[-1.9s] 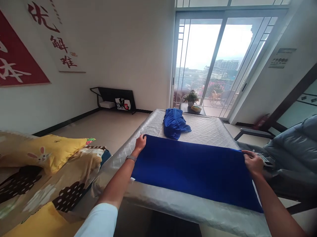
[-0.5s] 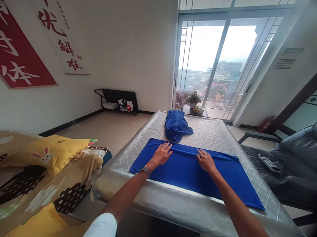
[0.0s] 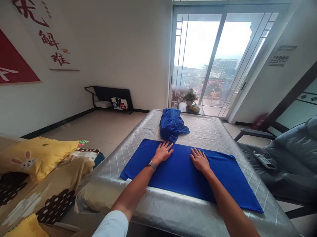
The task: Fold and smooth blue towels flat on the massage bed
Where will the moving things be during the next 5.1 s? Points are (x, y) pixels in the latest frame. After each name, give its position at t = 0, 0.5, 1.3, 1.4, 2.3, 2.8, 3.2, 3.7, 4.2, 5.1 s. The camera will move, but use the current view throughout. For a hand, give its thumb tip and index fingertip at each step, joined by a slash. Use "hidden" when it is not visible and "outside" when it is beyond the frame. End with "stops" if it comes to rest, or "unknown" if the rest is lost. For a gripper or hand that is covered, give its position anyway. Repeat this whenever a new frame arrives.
left hand: (173, 150)/(172, 144) (151, 144)/(149, 139) (151, 144)/(149, 139) unknown
right hand: (191, 155)/(192, 149) (223, 158)/(227, 154) (183, 153)/(186, 147) (190, 153)/(192, 147) (186, 153)/(188, 146) (217, 158)/(221, 153) (226, 159)/(230, 155) (185, 153)/(187, 147) (222, 158)/(226, 154) (199, 169)/(202, 160)

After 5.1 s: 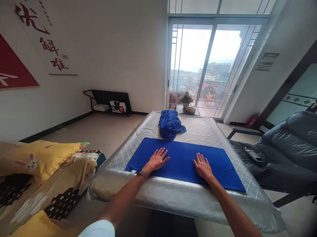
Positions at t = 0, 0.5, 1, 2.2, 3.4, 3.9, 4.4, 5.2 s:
left hand: (169, 159)/(167, 151) (146, 156)/(142, 149) (174, 166)/(172, 157) (182, 148)/(180, 143) (149, 141)/(146, 138) (149, 141)/(145, 137) (151, 139)/(146, 136) (179, 147)/(175, 142)
right hand: (195, 162)/(197, 155) (221, 168)/(221, 161) (188, 169)/(190, 160) (184, 149)/(186, 144) unknown

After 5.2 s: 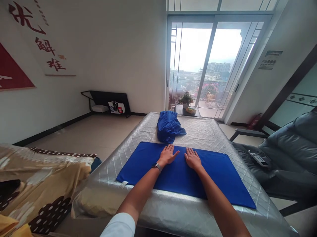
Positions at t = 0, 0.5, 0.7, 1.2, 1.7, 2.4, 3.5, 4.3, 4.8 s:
left hand: (178, 152)/(174, 145) (148, 145)/(143, 141) (147, 145)/(142, 141) (187, 157)/(185, 150) (145, 153)/(140, 147) (181, 175)/(180, 165) (137, 164)/(132, 156) (175, 163)/(173, 154) (185, 154)/(182, 148)
right hand: (185, 154)/(187, 148) (219, 157)/(222, 152) (220, 157)/(223, 152) (182, 158)/(182, 151) (220, 165)/(223, 159) (187, 174)/(189, 164) (230, 180)/(232, 173) (190, 162)/(190, 155) (182, 155)/(183, 148)

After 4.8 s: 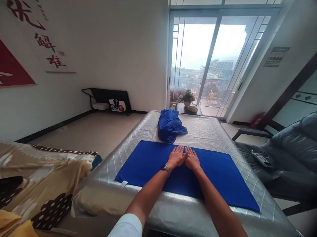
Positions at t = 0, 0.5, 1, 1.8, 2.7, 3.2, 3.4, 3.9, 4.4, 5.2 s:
left hand: (187, 154)/(184, 148) (186, 153)/(184, 148) (175, 150)/(172, 144) (148, 145)/(145, 141) (148, 145)/(145, 141) (184, 153)/(184, 147) (185, 154)/(183, 148) (161, 147)/(159, 142) (145, 144)/(142, 140) (183, 165)/(183, 155)
right hand: (183, 155)/(185, 149) (183, 155)/(184, 148) (183, 153)/(185, 147) (184, 153)/(186, 147) (222, 158)/(225, 154) (184, 155)/(185, 148) (183, 154)/(185, 148) unknown

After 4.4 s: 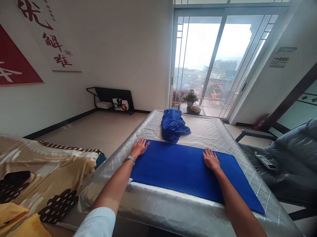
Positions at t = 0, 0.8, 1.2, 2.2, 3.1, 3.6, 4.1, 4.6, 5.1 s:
left hand: (149, 143)/(146, 138) (187, 164)/(186, 155) (162, 160)/(159, 152) (187, 179)/(187, 166) (139, 164)/(137, 154) (146, 158)/(142, 151) (188, 153)/(187, 147) (184, 152)/(181, 146) (152, 143)/(149, 138)
right hand: (204, 154)/(206, 149) (186, 164)/(186, 156) (205, 169)/(208, 161) (183, 175)/(183, 165) (237, 183)/(242, 176) (232, 179)/(233, 170) (188, 153)/(188, 147) stops

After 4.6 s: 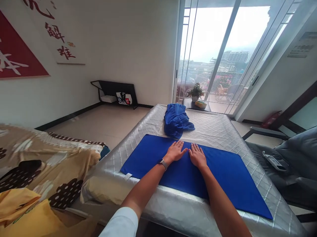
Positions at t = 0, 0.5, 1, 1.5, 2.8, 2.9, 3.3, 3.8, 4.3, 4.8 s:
left hand: (187, 150)/(184, 142) (154, 138)/(151, 133) (153, 138)/(150, 133) (154, 138)/(150, 133) (153, 137)/(151, 133) (153, 137)/(151, 133) (153, 137)/(149, 132) (191, 150)/(190, 143) (160, 141)/(156, 135) (167, 141)/(164, 135)

